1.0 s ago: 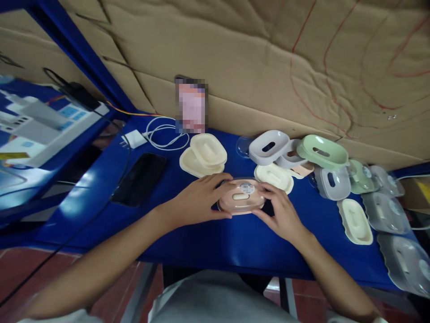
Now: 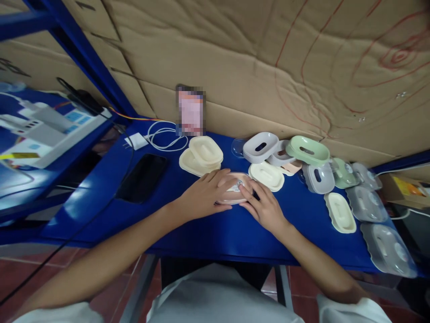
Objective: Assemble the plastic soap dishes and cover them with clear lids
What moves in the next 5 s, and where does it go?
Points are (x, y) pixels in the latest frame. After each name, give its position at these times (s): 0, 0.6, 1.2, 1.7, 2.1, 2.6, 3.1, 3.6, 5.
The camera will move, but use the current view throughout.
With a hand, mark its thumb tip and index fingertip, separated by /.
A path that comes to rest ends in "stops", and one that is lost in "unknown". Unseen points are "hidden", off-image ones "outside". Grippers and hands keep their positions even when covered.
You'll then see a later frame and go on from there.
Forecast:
large pink soap dish: (233, 190) (222, 205) (168, 193) stops
large clear lid with sticker: (234, 188) (223, 202) (169, 190) stops
cream scalloped soap dish base: (266, 176) (266, 176) (245, 185) (253, 188) (245, 189) (241, 192) hidden hidden hidden
lavender slotted soap tray: (261, 147) (261, 147) (261, 147) (263, 147) (253, 168) (242, 179) (240, 182) stops
clear lid with sticker: (239, 147) (239, 147) (239, 147) (239, 147) (239, 147) (239, 147) (239, 147) (248, 159) (240, 181)
left hand: (230, 205)/(240, 181) (221, 220)/(223, 199) (216, 210)/(225, 194) (262, 170)/(264, 153) (231, 181)/(241, 181) (233, 195)/(234, 190) (231, 195)/(232, 191) (227, 194)/(228, 190) (231, 197)/(230, 187)
right hand: (243, 203)/(238, 185) (236, 218)/(227, 203) (260, 195)/(247, 186) (251, 195)/(257, 172) (261, 187)/(263, 184) (250, 198)/(246, 185) (251, 200)/(245, 188) (257, 171)/(253, 162) (248, 201)/(243, 185)

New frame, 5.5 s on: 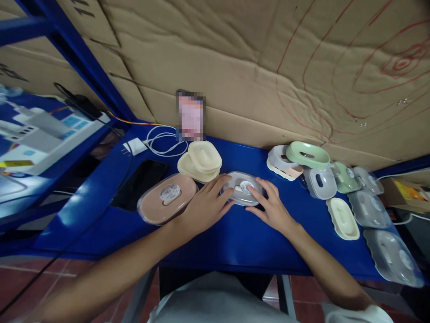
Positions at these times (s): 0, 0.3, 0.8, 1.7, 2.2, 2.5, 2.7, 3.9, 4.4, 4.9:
lavender slotted soap tray: (241, 190) (241, 188) (247, 156) stops
clear lid with sticker: (242, 187) (242, 185) (249, 153) stops
cream oval soap dish base: (195, 168) (195, 168) (195, 168) (244, 211) hidden hidden hidden hidden hidden hidden
green slotted soap tray: (308, 154) (308, 154) (308, 154) (249, 194) (244, 193) (244, 198) stops
clear lid with sticker: hidden hidden hidden (318, 170) (318, 170) (318, 171) (315, 169) (245, 195) stops
left hand: (230, 199)/(232, 191) (232, 199)/(233, 188) (236, 209)/(241, 196) (235, 214)/(245, 205) (232, 210)/(236, 207) (233, 212)/(235, 209) (233, 212)/(235, 209) (236, 210)/(245, 192) (236, 214)/(239, 199) (237, 214)/(239, 197)
right hand: (248, 207)/(248, 186) (248, 206)/(247, 185) (271, 187)/(266, 173) (250, 216)/(244, 208) (245, 217)/(237, 207) (308, 174)/(324, 159) (307, 173)/(316, 163) (246, 217)/(246, 187) (245, 219)/(238, 199) (245, 221)/(239, 197)

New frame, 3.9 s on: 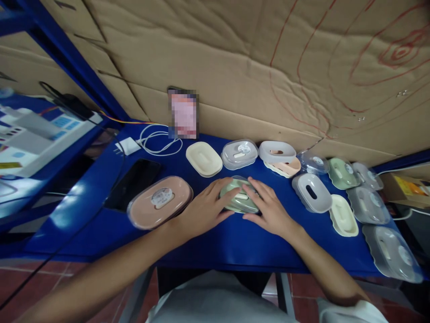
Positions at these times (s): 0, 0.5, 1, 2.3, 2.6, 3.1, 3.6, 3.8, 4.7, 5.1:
green slotted soap tray: (240, 196) (238, 198) (236, 199) (222, 176) (217, 171) stops
clear lid with sticker: (241, 193) (240, 195) (238, 195) (224, 173) (218, 167) stops
cream oval soap dish base: (204, 159) (204, 159) (204, 159) (268, 207) (264, 210) hidden hidden hidden hidden hidden
gray slotted soap tray: (312, 193) (312, 193) (312, 193) (312, 193) (314, 191) (250, 205) (249, 207) (249, 205) (249, 206) (244, 206)
clear lid with sticker: (314, 163) (314, 163) (314, 163) (314, 163) (314, 163) (314, 163) (314, 164) (310, 166) (250, 203) (246, 203)
left hand: (232, 208)/(240, 190) (232, 213)/(235, 198) (233, 212)/(234, 196) (219, 194)/(228, 183) (239, 224)/(244, 218) (234, 218)/(238, 215) (234, 219)/(237, 216) (234, 219)/(236, 215) (235, 219)/(243, 205) (234, 222)/(236, 208)
right hand: (242, 215)/(242, 185) (242, 218)/(234, 198) (241, 219)/(234, 196) (292, 223)/(286, 213) (309, 206)/(312, 195) (260, 229)/(248, 216) (300, 176)/(308, 164) (304, 178)/(315, 163) (253, 224)/(252, 191) (247, 226)/(248, 195)

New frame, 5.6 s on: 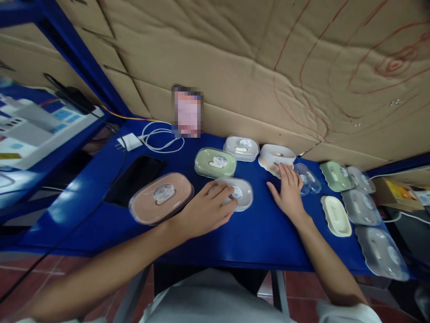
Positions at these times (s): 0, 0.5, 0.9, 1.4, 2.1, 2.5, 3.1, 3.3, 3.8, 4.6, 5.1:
gray slotted soap tray: (232, 195) (214, 176) stops
clear lid with sticker: (234, 192) (216, 172) stops
peach slotted soap tray: (275, 166) (263, 190) (252, 205) (259, 196) (258, 187) (251, 195) (249, 196) (248, 196) (247, 201) stops
cream scalloped soap dish base: (277, 172) (277, 172) (274, 175) (259, 212) (253, 203) hidden hidden hidden hidden hidden hidden
clear lid with sticker: (308, 178) (308, 178) (308, 178) (308, 178) (308, 178) (308, 178) (308, 178) (308, 178) (302, 182) (249, 197) (248, 198)
left hand: (230, 209)/(233, 203) (232, 211)/(244, 206) (238, 225)/(239, 220) (241, 216)/(242, 211) (238, 207)/(248, 197) (239, 213)/(242, 205) (238, 213)/(246, 206) (236, 213)/(240, 209) (234, 216)/(234, 212) (235, 211)/(246, 195) (235, 213)/(246, 197)
right hand: (269, 182)/(278, 163) (268, 203)/(264, 196) (275, 190)/(271, 178) (291, 199)/(286, 203) (264, 205)/(258, 191) (259, 211)/(252, 199) (258, 211)/(249, 204) (264, 207)/(257, 197) (296, 181)/(305, 170) (250, 217)/(245, 199) (248, 220)/(244, 198)

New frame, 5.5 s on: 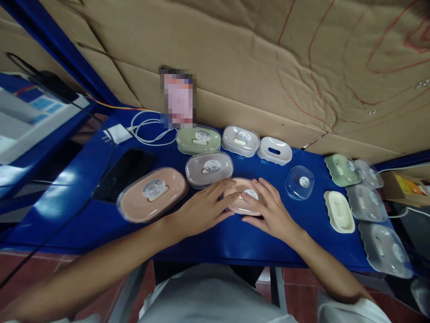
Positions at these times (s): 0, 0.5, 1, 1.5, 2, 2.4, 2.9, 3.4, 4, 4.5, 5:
peach slotted soap tray: (244, 198) (256, 170) (251, 136) stops
clear lid with sticker: (246, 196) (258, 167) (253, 132) stops
lavender slotted soap tray: (275, 151) (275, 151) (275, 151) (259, 183) (252, 202) (244, 192) (244, 192) (253, 198) (254, 200) (248, 200) (247, 195)
clear lid with sticker: (300, 183) (300, 183) (300, 183) (300, 183) (297, 186) (281, 194) (287, 177) (287, 177) (287, 177) (284, 175) (248, 192)
cream scalloped soap dish base: (339, 212) (339, 212) (339, 212) (339, 212) (339, 212) (339, 212) (338, 212) (282, 216) (255, 216) hidden hidden
left hand: (231, 210)/(243, 191) (233, 208)/(239, 199) (232, 211)/(236, 206) (234, 215)/(241, 210) (237, 226)/(241, 214) (234, 213)/(234, 205) (234, 211)/(236, 206) (236, 216)/(241, 209) (237, 211)/(243, 205) (235, 213)/(237, 208) (236, 210)/(240, 191)
right hand: (246, 216)/(242, 194) (257, 187)/(260, 164) (265, 154)/(272, 131) (272, 197)/(267, 192) (292, 182)/(297, 171) (289, 204)/(279, 184) (331, 197)/(341, 194) (283, 235)/(277, 222) (260, 219)/(255, 203) (282, 188)/(285, 168) (250, 213)/(250, 186)

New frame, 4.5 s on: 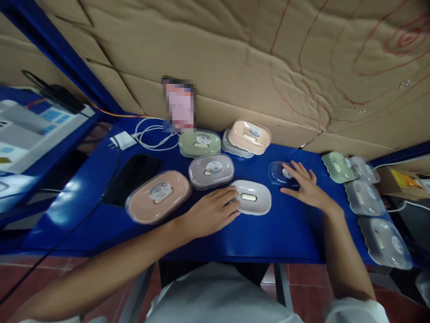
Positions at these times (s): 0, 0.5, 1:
clear lid with sticker: (284, 173) (250, 190) (248, 190)
left hand: (238, 212)/(240, 207) (239, 208)/(242, 190) (235, 206)/(239, 195)
right hand: (283, 186)/(284, 167) (253, 211)/(252, 184) (250, 213)/(245, 191)

